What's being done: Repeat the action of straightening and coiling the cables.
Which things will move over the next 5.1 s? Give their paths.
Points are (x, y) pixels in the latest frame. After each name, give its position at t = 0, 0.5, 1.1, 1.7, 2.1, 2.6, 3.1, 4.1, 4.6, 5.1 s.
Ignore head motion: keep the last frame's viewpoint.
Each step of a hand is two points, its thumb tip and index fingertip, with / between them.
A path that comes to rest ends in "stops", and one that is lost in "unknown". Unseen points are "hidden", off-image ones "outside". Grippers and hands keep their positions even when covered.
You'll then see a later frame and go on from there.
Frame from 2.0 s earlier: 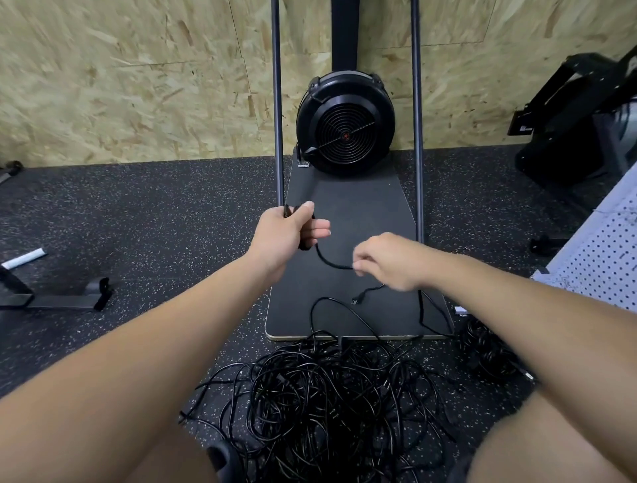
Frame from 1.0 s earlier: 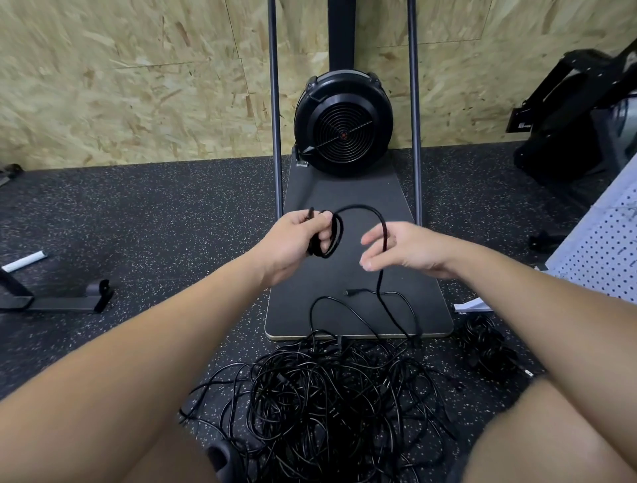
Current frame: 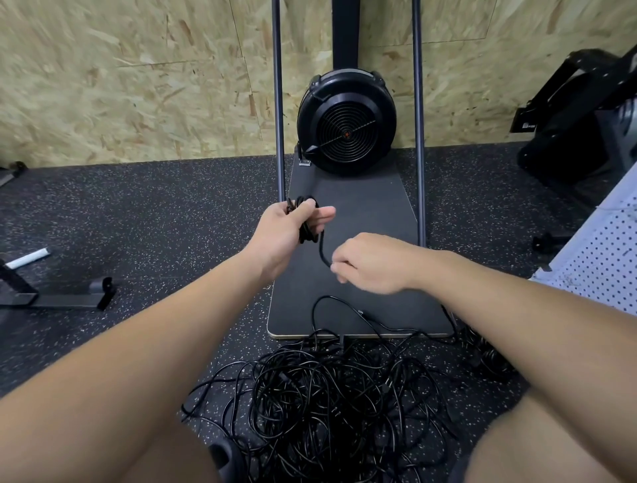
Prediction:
black power cable: (307, 221) (337, 246) (340, 230) (329, 217) (323, 226) (332, 243) (328, 231) (312, 217) (323, 241) (350, 255)
left hand: (312, 204)/(319, 212) (353, 216)/(340, 250) (338, 208)/(337, 223) (330, 204)/(326, 220) (335, 215)/(331, 235) (341, 227)/(337, 240) (331, 220)/(324, 230) (305, 202)/(309, 214) (335, 226)/(325, 250) (350, 248)/(332, 247)
right hand: (338, 266)/(356, 279) (348, 233)/(368, 234) (389, 244)/(396, 241) (353, 264)/(368, 274) (332, 261)/(346, 255) (349, 261)/(356, 235) (388, 221)/(392, 235) (383, 258)/(384, 273) (332, 251)/(339, 254) (346, 220)/(334, 224)

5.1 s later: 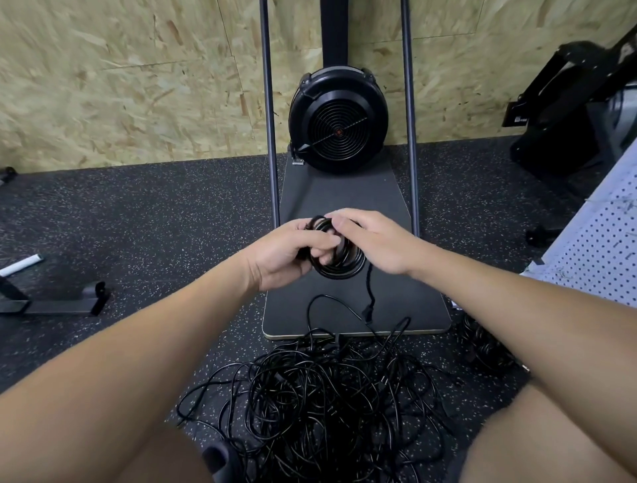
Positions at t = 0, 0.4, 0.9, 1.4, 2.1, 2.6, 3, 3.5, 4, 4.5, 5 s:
black power cable: (338, 254) (344, 248) (321, 226) (335, 235) (338, 261) (337, 259) (323, 254) (331, 250) (328, 246) (332, 246) (316, 225)
left hand: (338, 247)/(320, 247) (335, 235)/(332, 240) (311, 208)/(302, 223) (330, 213)/(322, 233) (336, 250)/(337, 255) (332, 209)/(342, 239) (307, 205)/(301, 245) (319, 199)/(306, 241) (312, 201)/(307, 228) (318, 196)/(306, 228) (302, 176)/(304, 211)
right hand: (334, 219)/(323, 224) (331, 216)/(345, 231) (351, 264)/(358, 262) (338, 222)/(333, 234) (343, 238)/(358, 241) (348, 240)/(352, 238) (335, 236)/(335, 241) (360, 215)/(374, 220) (355, 210)/(352, 221) (322, 239)/(327, 244) (363, 214)/(344, 223)

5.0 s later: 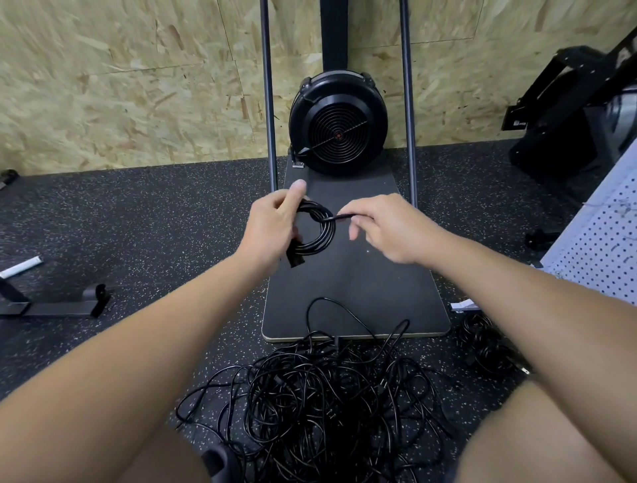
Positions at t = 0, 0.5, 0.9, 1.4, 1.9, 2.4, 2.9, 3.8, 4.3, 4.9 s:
black power cable: (315, 228) (311, 228) (317, 231) (326, 215) (332, 219) (340, 242) (348, 244) (359, 222) (407, 200) (497, 260)
left hand: (301, 179)/(303, 214) (295, 182)/(293, 211) (298, 185)/(308, 217) (326, 194)/(327, 208) (323, 202)/(311, 224) (340, 234)/(331, 226) (336, 223)/(334, 237) (347, 183)/(350, 209) (388, 201)/(377, 213) (471, 243)/(464, 258)
right hand: (362, 217)/(343, 226) (353, 220)/(349, 229) (346, 220)/(354, 229) (356, 199)/(348, 213) (348, 213)/(332, 214) (339, 248)/(337, 239) (367, 261)/(333, 222) (373, 198)/(359, 206) (424, 185)/(403, 190) (507, 260)/(491, 251)

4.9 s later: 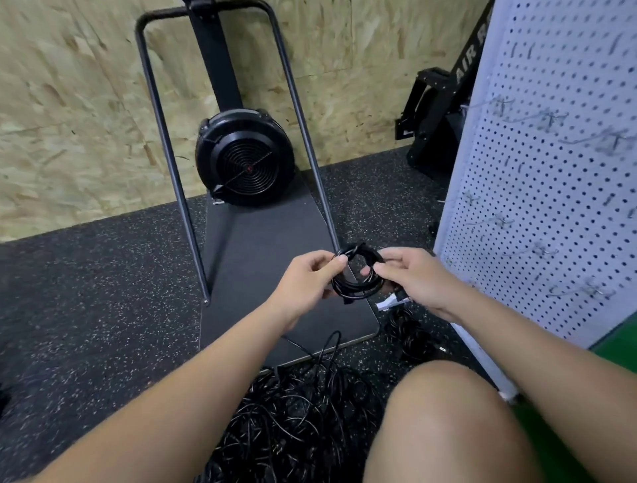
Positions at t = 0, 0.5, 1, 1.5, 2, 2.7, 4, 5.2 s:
black power cable: (357, 272) (416, 331) (424, 354) hidden hidden (401, 365) hidden hidden
black power cable: hidden hidden hidden hidden hidden (256, 402) (223, 265) (199, 245)
left hand: (345, 258)/(345, 272) (408, 331)/(399, 329) (414, 357)/(407, 357) (344, 319)/(344, 319) (225, 382)/(225, 379) (256, 422)/(255, 415) (236, 281)/(246, 271) (220, 264)/(230, 276)
right hand: (376, 266)/(363, 261) (428, 326)/(425, 320) (434, 348)/(438, 347) (353, 312)/(354, 310) (231, 386)/(239, 386) (262, 409)/(252, 392) (231, 210)/(231, 230) (244, 244)/(245, 253)

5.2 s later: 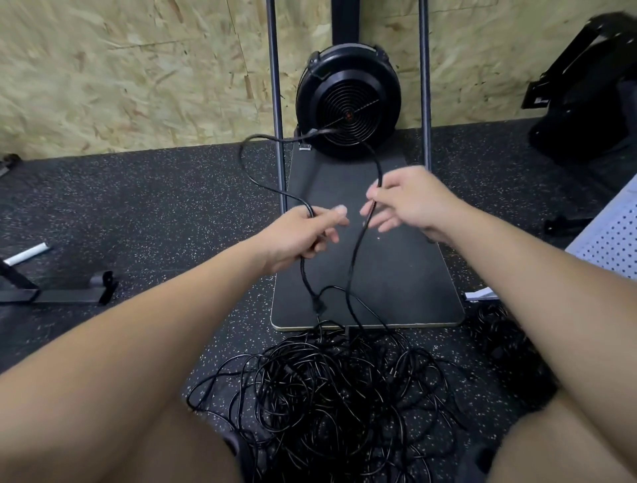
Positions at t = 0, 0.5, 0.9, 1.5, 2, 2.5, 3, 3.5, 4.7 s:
black power cable: (323, 184) (344, 226) (339, 213) (361, 211) (362, 216) (346, 218) (364, 226) (369, 235) (366, 244)
left hand: (345, 210)/(346, 226) (361, 219)/(357, 239) (351, 193)/(354, 214) (365, 226)/(369, 226) (356, 211)/(357, 225) (342, 187)/(352, 200) (369, 239)/(366, 236) (359, 212)/(349, 227) (325, 256)/(328, 261)
right hand: (371, 193)/(369, 203) (373, 219)/(363, 222) (370, 257)/(353, 260) (369, 195)/(361, 206) (389, 197)/(376, 194) (345, 249)/(343, 254) (395, 160)/(390, 164) (382, 205)/(376, 210) (389, 210)/(407, 205)

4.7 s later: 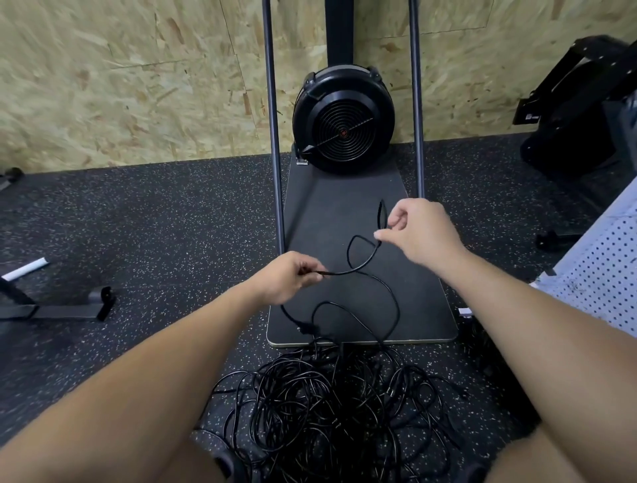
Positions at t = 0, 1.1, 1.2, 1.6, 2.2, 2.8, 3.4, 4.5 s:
black power cable: (356, 267) (356, 258) (350, 263) (333, 285) (352, 271) (325, 242) (329, 268) (312, 248)
left hand: (317, 278)/(321, 282) (315, 244)/(330, 243) (319, 243)/(334, 239) (345, 251)/(354, 276) (354, 242)/(354, 262) (313, 214)/(318, 223) (338, 243)/(342, 262) (313, 221)/(315, 233)
right hand: (378, 235)/(395, 230) (383, 269)/(401, 279) (375, 280)/(392, 289) (335, 286)/(347, 292) (353, 255)/(350, 261) (367, 317)/(368, 310) (342, 252)/(352, 252) (361, 281)/(359, 289)

